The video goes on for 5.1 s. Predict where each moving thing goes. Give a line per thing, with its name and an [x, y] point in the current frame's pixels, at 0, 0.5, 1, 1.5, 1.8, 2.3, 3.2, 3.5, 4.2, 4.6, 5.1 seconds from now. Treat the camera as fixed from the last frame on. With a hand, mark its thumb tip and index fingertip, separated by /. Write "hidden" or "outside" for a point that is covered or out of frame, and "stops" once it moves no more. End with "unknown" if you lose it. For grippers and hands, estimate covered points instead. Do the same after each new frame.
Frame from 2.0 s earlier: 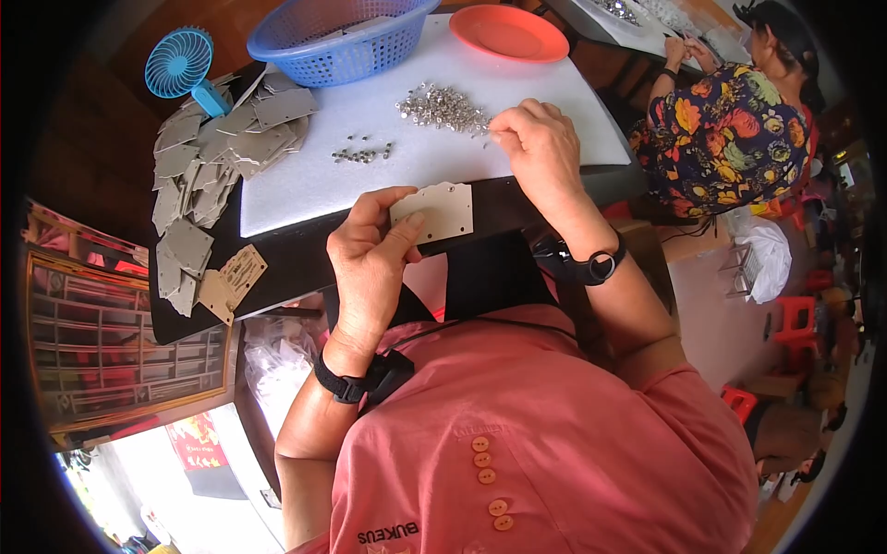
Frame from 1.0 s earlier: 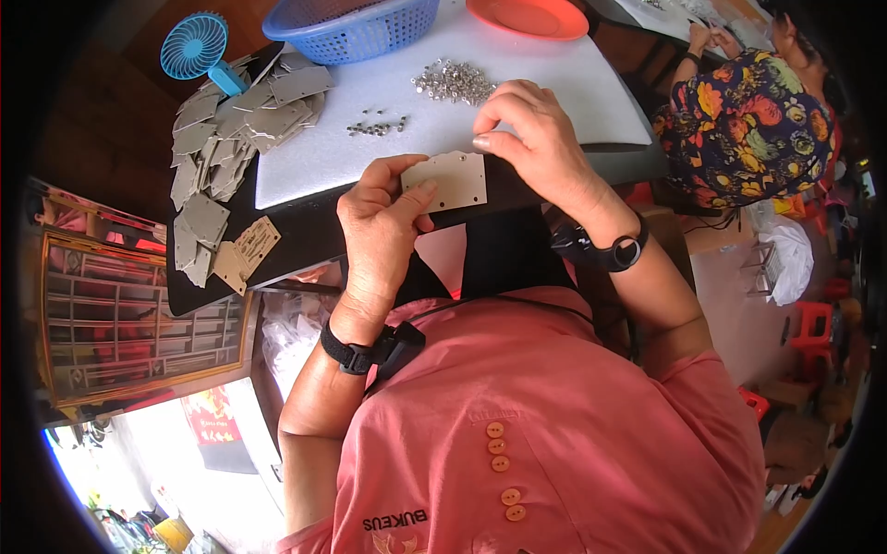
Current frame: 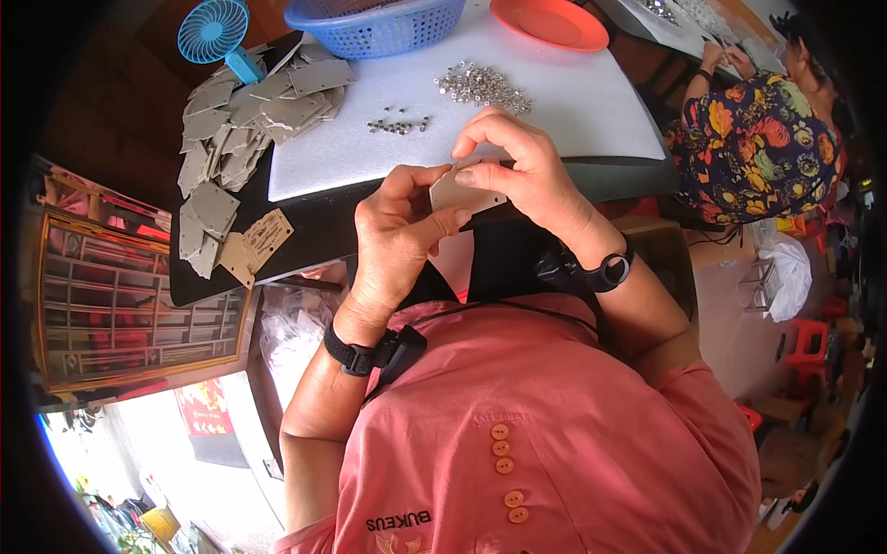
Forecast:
brown printed tag with grey backing: [466, 191] [481, 193] [494, 189] [472, 200] [477, 202] [479, 201] [466, 196] [461, 195] [467, 194] [481, 206] [434, 197]
left hand: [465, 213]/[448, 178] [476, 215]/[465, 177] [473, 203]/[471, 188] [443, 191]/[444, 184] [445, 195]/[446, 182] [450, 191]/[449, 179] [450, 195]/[448, 174] [454, 195]/[450, 173] [451, 198]/[448, 177] [469, 203]/[467, 191] [440, 209]/[440, 198]
right hand: [462, 175]/[470, 160] [478, 174]/[483, 166] [506, 170]/[510, 161] [529, 112]/[524, 114] [520, 118]/[512, 117] [520, 127]/[519, 122] [454, 178]/[459, 173] [451, 178]/[456, 175] [449, 177]/[453, 158] [475, 175]/[485, 164] [452, 185]/[455, 176]

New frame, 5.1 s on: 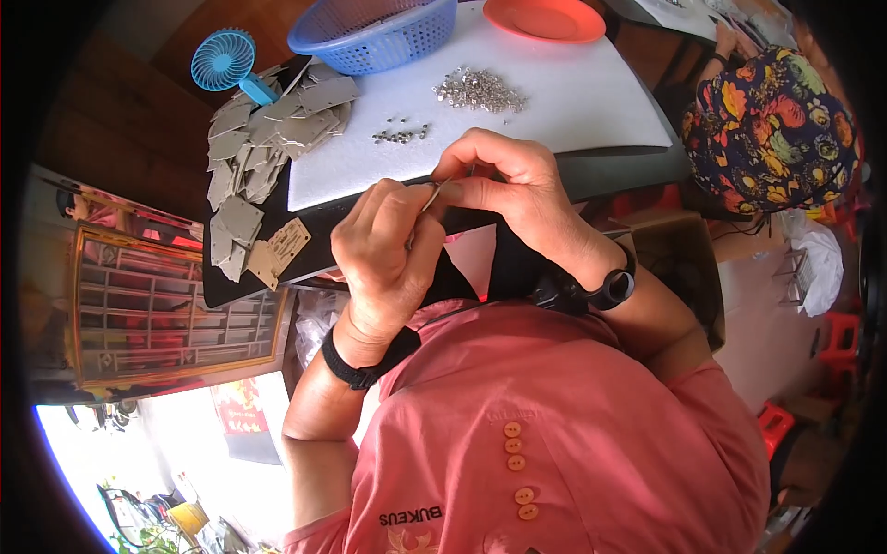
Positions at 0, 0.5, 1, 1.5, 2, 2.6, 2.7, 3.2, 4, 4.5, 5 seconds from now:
brown printed tag with grey backing: [432, 201] [441, 192] [436, 193] [420, 203] [420, 203] [420, 203] [420, 203] [438, 199] [452, 198] stops
left hand: [433, 212]/[430, 202] [453, 211]/[450, 196] [442, 221]/[439, 207] [398, 295]/[396, 281] [382, 315]/[368, 306] [411, 315]/[410, 313] [412, 306]/[412, 305] [442, 229]/[440, 214] [455, 223]/[449, 212] [451, 228]/[446, 216] [452, 231]/[450, 217]
right hand: [442, 189]/[445, 180] [452, 114]/[447, 113] [448, 117]/[449, 116] [446, 131]/[444, 126] [451, 125]/[449, 121] [458, 124]/[463, 124] [465, 135]/[473, 134] [501, 127]/[499, 124] [477, 183]/[479, 178] [484, 186]/[489, 182] [482, 187]/[488, 184]

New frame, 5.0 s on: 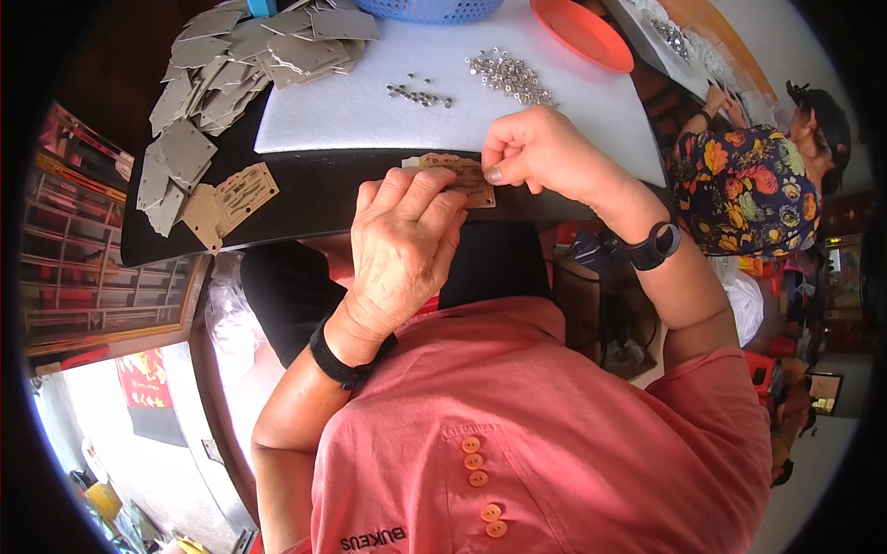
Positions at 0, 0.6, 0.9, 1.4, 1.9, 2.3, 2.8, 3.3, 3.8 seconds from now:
left hand: [455, 213]/[461, 198] [454, 209]/[458, 196] [451, 210]/[457, 196] [452, 211]/[458, 196] [451, 210]/[457, 195] [452, 211]/[454, 197] [454, 225]/[461, 206] [459, 222]/[469, 200] [460, 231]/[475, 207]
right hand: [490, 173]/[497, 171] [487, 160]/[492, 161] [449, 92]/[449, 85] [473, 101]/[473, 97] [479, 113]/[481, 109] [472, 106]/[472, 102] [485, 159]/[486, 157] [481, 167]/[483, 165] [482, 160]/[485, 162]

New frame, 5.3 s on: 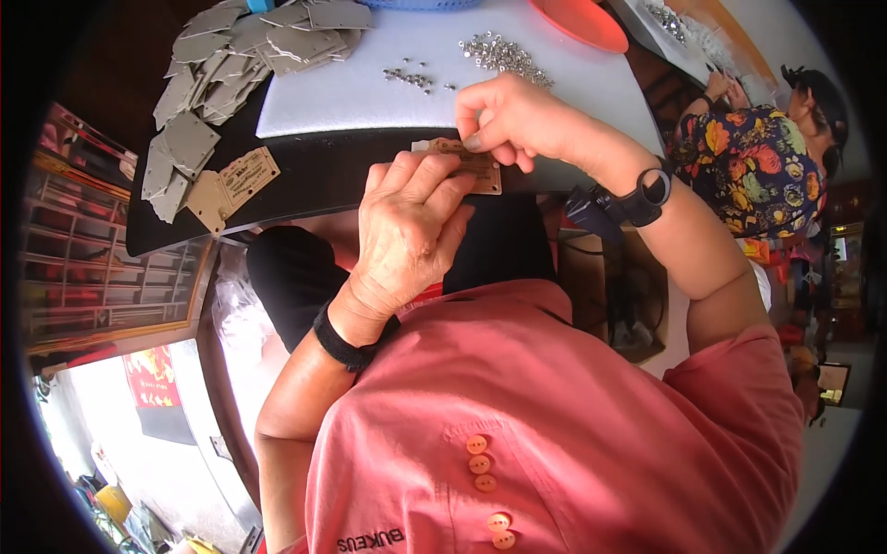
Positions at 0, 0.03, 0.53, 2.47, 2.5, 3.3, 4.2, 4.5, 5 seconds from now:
left hand: [462, 213]/[469, 181] [462, 213]/[469, 181] [462, 215]/[470, 182] [463, 223]/[478, 194] [464, 224]/[479, 195] [464, 216]/[469, 190] [445, 200]/[456, 176] stops
right hand: [470, 138]/[477, 140] [471, 139]/[477, 141] [481, 140]/[482, 142] [478, 149]/[490, 150] [476, 150]/[490, 151] [473, 117]/[483, 129] [476, 99]/[471, 98] [468, 99]/[463, 101] [474, 104]/[471, 104]

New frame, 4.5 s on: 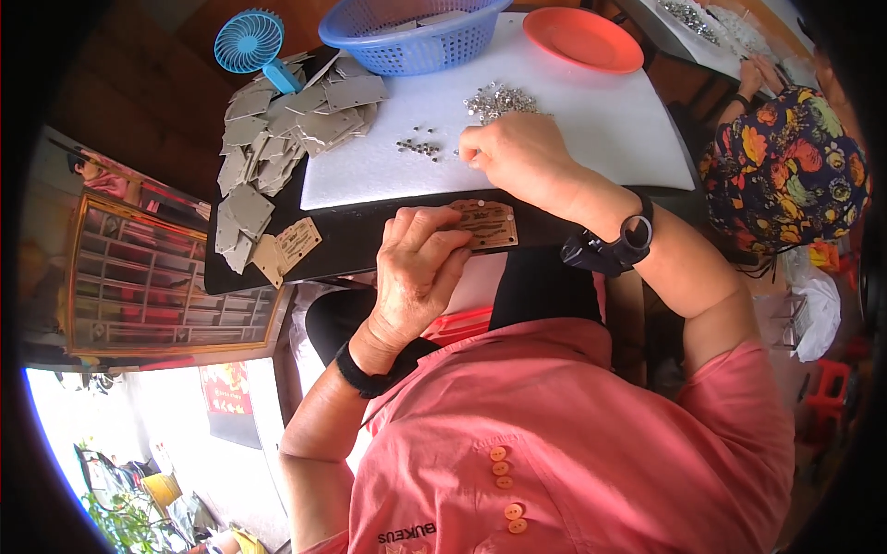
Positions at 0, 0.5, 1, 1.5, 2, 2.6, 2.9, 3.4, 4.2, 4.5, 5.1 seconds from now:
brown printed tag with grey backing: [480, 224] [478, 223] [485, 227] [484, 226] [488, 224] [471, 226] [481, 234] [453, 202] hidden hidden hidden
brown printed tag: [295, 241] [295, 241] [295, 241] [295, 241] [295, 241] [295, 241] [295, 241] [295, 241] [295, 241] [304, 245] [313, 233]
left hand: [458, 252]/[463, 236] [463, 255]/[462, 239] [469, 258]/[468, 243] [476, 261]/[472, 241] [481, 265]/[475, 239] [464, 258]/[461, 242] [472, 262]/[467, 243] [445, 230]/[433, 196] [285, 271]/[269, 226] [304, 282]/[291, 240] [307, 249]/[293, 222]
right hand: [476, 156]/[473, 157] [482, 160]/[480, 160] [474, 201]/[475, 198] [476, 200]/[478, 201] [468, 197]/[476, 194] [477, 171]/[479, 169] [525, 214]/[523, 205] [549, 204]/[550, 199] [557, 208]/[556, 201] [549, 208]/[550, 202] [431, 249]/[434, 245]

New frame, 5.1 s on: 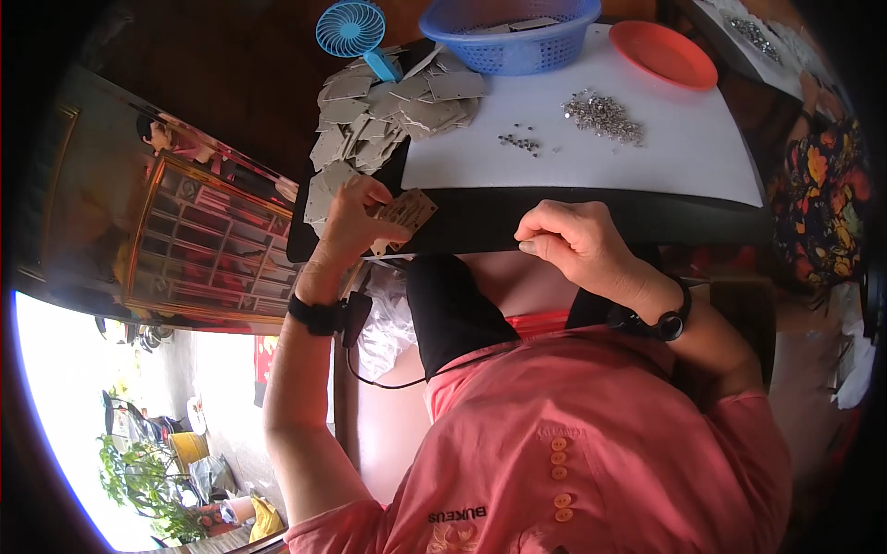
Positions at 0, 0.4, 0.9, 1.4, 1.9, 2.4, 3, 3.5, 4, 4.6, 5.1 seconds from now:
brown printed tag: [407, 215] [479, 196] [546, 186] [550, 186] [539, 185] [544, 205] [543, 212] [544, 210] [544, 208] hidden hidden
grey backing card: hidden hidden hidden [457, 161] [517, 164] [541, 191] hidden hidden [553, 208] [557, 211] [556, 224]
left hand: [398, 230]/[387, 203] [469, 207]/[451, 182] [439, 109]/[431, 90] [418, 170]/[440, 183] [537, 228]/[537, 213] [530, 227]/[508, 170] [528, 221]/[525, 187] [534, 221]/[528, 185] [548, 245]/[537, 201] [540, 220]/[551, 195] [559, 234]/[565, 199]
right hand: [527, 239]/[531, 234] [495, 209]/[499, 184] [563, 203]/[563, 170] [576, 190]/[570, 174] [568, 189]/[565, 195] [578, 208]/[579, 196] [574, 211]/[580, 187] [566, 220]/[573, 204] [547, 254]/[549, 237] [583, 215]/[588, 202] [577, 238]/[578, 227]

